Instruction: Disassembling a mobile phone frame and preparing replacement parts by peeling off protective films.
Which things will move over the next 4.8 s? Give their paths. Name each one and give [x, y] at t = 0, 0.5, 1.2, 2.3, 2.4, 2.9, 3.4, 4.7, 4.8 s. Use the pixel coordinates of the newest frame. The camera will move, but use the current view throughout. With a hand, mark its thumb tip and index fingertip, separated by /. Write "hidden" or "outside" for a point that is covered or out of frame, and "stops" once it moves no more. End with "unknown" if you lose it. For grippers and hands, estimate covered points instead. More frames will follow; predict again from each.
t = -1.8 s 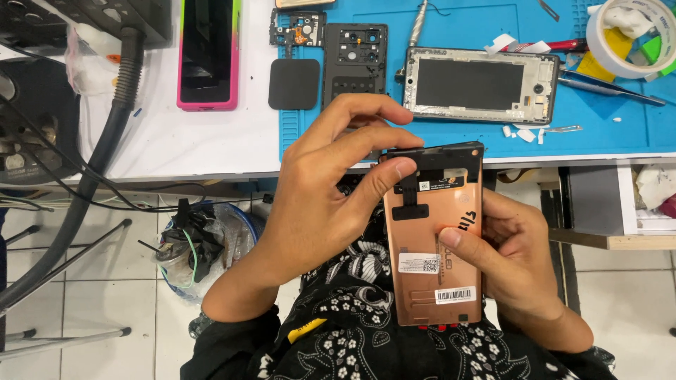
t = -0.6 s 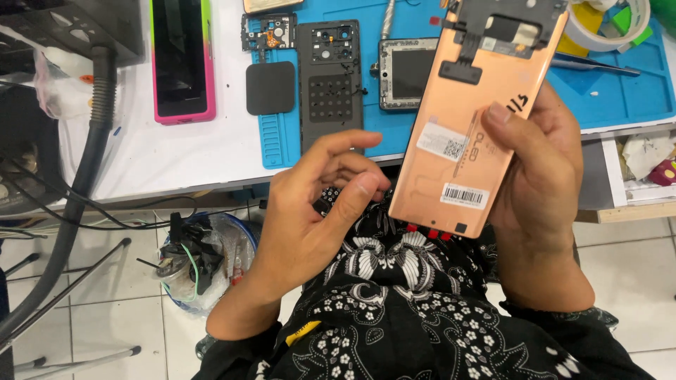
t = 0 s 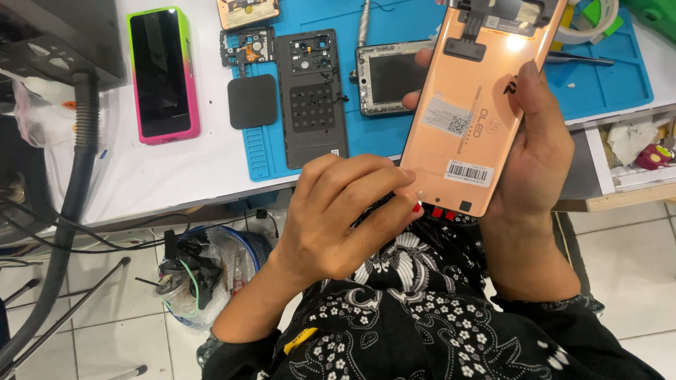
copper-backed replacement phone screen: [481, 106] [486, 109] [435, 130] [412, 167] [412, 168] [410, 177] [408, 182] [415, 182] [415, 183]
black plastic connector guard: [503, 11] [511, 15] [430, 47] [389, 95] [389, 96] [386, 105] [386, 111] [406, 110] [407, 112]
clear protective film with red tab: [435, 158] [435, 160] [412, 174] [395, 193] [394, 193] [388, 194] [383, 198] [376, 201] [384, 205]
left hand: [416, 202]/[406, 198] [408, 193]/[406, 190] [396, 191]/[403, 193] [390, 182]/[387, 179] [386, 182]/[385, 177] [363, 176]/[365, 169] [352, 182]/[351, 177] [335, 229]/[326, 220] [348, 256]/[347, 245]
right hand: [529, 67]/[452, 40] [567, 74]/[445, 50] [498, 83]/[389, 105] [452, 113]/[378, 118] [451, 115]/[375, 123] [450, 126]/[363, 144] [450, 138]/[362, 162] [427, 173]/[370, 180] [421, 181]/[370, 179]

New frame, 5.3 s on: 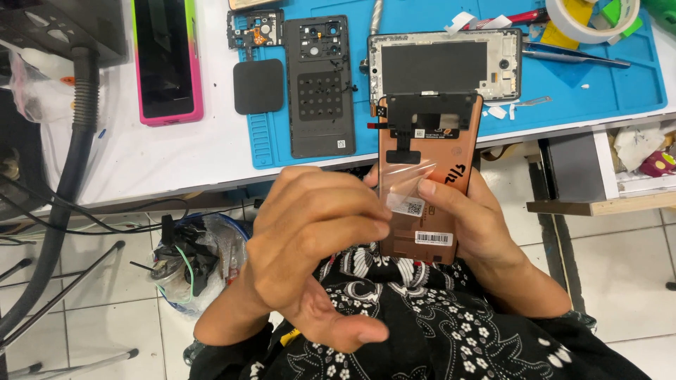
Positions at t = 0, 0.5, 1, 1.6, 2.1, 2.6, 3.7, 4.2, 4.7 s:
copper-backed replacement phone screen: [426, 177] [442, 178] [445, 180] [451, 179] [457, 179] [459, 181] [468, 168] [476, 162] [463, 166]
black plastic connector guard: [428, 110] [438, 131] [441, 129] [456, 128] [464, 130] [464, 132] [494, 98] [511, 97] [478, 102]
clear protective film with red tab: [404, 192] hidden hidden hidden hidden hidden [436, 194] [437, 193] [432, 181]
left hand: [395, 324]/[383, 229] [435, 181]/[408, 200] [412, 177]/[404, 206] [423, 180]/[414, 194] [426, 189]/[421, 196] [429, 191]/[421, 200] [431, 253]/[411, 215] [421, 207]/[407, 213] [406, 194]/[406, 192]
right hand: [425, 184]/[402, 160] [429, 200]/[426, 216] [427, 207]/[430, 214] [440, 202]/[422, 186] [443, 197]/[436, 209] [445, 198]/[437, 212] [455, 166]/[436, 157] [458, 167]/[430, 166] [432, 172]/[418, 164]

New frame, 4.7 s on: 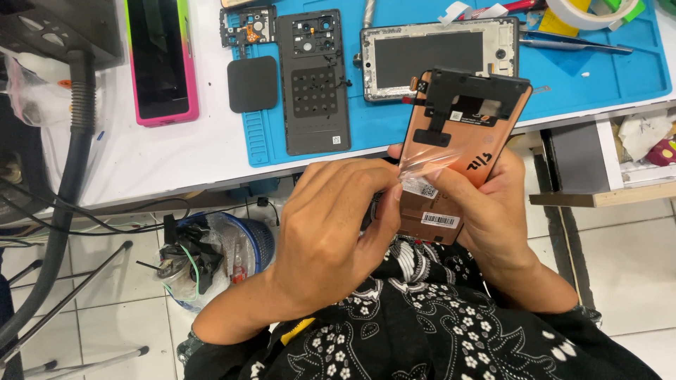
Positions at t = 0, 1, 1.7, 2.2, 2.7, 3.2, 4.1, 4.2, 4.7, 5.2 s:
copper-backed replacement phone screen: [457, 158] [456, 157] [472, 172] [467, 162] [451, 171] [444, 173] [432, 182] stops
black plastic connector guard: [471, 93] [471, 102] [487, 128] [486, 114] [471, 118] [465, 132] [435, 166] [434, 168] [432, 174] [441, 154]
clear protective film with red tab: [423, 174] [429, 199] [409, 214] [414, 226] [410, 237] [409, 237] [407, 247] stops
left hand: [397, 188]/[397, 186] [439, 296]/[416, 223] [409, 169]/[395, 181] [411, 169]/[390, 185] [437, 117]/[450, 89] [433, 111]/[436, 115] [380, 130]/[399, 149] [377, 126]/[396, 147] [381, 126]/[400, 150] [398, 134]/[402, 143]
right hand: [425, 165]/[412, 157] [433, 164]/[420, 157] [441, 172]/[441, 170] [440, 168]/[436, 173] [425, 173]/[422, 179] [418, 172]/[427, 202] [406, 189]/[400, 186] [406, 190]/[398, 187] [406, 189]/[419, 204] [410, 189]/[409, 188]

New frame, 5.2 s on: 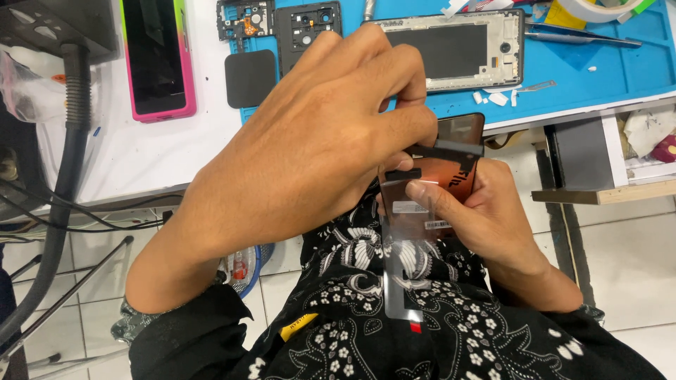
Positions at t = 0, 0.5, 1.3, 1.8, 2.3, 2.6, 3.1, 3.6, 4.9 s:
copper-backed replacement phone screen: [436, 177] [438, 177] [443, 171] [463, 163] [464, 171] [465, 173] [471, 177] stops
black plastic connector guard: [446, 152] [449, 152] [455, 123] [447, 122] [455, 132] [465, 131] [476, 138] stops
clear protective film with red tab: [408, 248] [409, 247] [412, 244] [408, 271] [424, 268] [428, 273] [430, 267] stops
left hand: [401, 131]/[405, 140] [410, 127]/[413, 140] [400, 93]/[417, 121] [463, 178]/[426, 176] [454, 170]/[421, 193] [416, 171]/[424, 208] [427, 177]/[432, 196] [441, 180]/[432, 206] [451, 182]/[434, 204]
right hand: [412, 187]/[411, 186] [410, 182]/[407, 201] [415, 179]/[410, 189] [443, 182]/[465, 208] [446, 176]/[475, 224] [444, 178]/[481, 230] [448, 181]/[469, 228] [446, 186]/[469, 230] [449, 188]/[459, 219]

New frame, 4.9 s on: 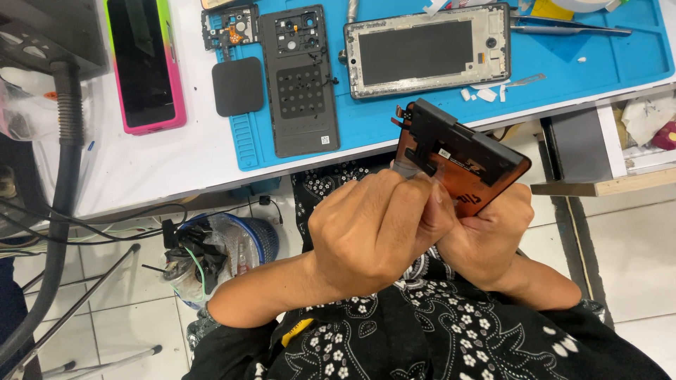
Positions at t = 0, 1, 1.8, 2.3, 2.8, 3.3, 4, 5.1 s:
copper-backed replacement phone screen: [458, 174] [462, 162] [462, 158] [460, 148] [420, 179] [415, 182] [421, 197] [424, 187]
black plastic connector guard: [461, 135] [422, 133] [328, 108] [46, 51] [139, 10] [127, 22] [140, 31] [140, 31]
clear protective film with red tab: [414, 269] [413, 203] [364, 197] [108, 167] [167, 109] [175, 122] [157, 130] [157, 130]
left hand: [429, 183]/[417, 205] [415, 185]/[399, 185] [342, 168]/[342, 182] [77, 110]/[95, 107] [136, 44]/[145, 42] [139, 50]/[104, 26] [347, 154]/[335, 107] [382, 167]/[375, 172]
right hand: [435, 187]/[449, 218] [434, 167]/[434, 173] [442, 156]/[442, 160] [440, 142]/[463, 199] [404, 177]/[393, 165] [396, 181]/[385, 172] [407, 192]/[384, 167] [406, 188]/[397, 181]

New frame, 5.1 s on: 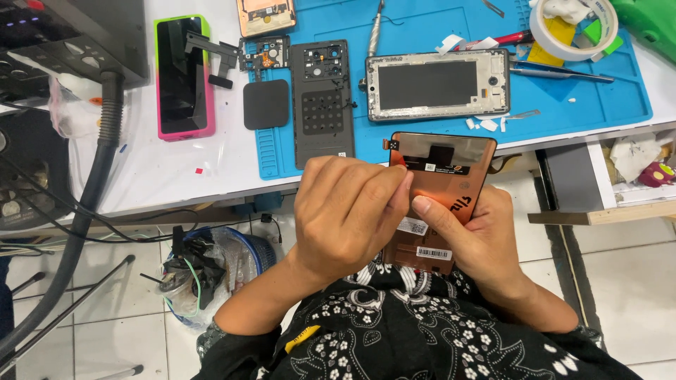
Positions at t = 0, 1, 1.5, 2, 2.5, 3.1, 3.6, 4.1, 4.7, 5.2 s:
left hand: [407, 173]/[400, 178] [404, 197]/[411, 182] [413, 188]/[391, 173] [408, 192]/[436, 171] [411, 190]/[436, 174] [436, 202]/[429, 179] [439, 209]/[424, 184] [428, 197]/[406, 173] [415, 197]/[389, 132] [420, 194]/[399, 208]
right hand: [420, 200]/[410, 194] [424, 208]/[415, 203] [419, 208]/[411, 204] [414, 213]/[435, 247] [412, 213]/[438, 245] [420, 208]/[433, 230] [421, 204]/[424, 199] [420, 197]/[430, 180] [419, 208]/[408, 209] [457, 193]/[482, 155]

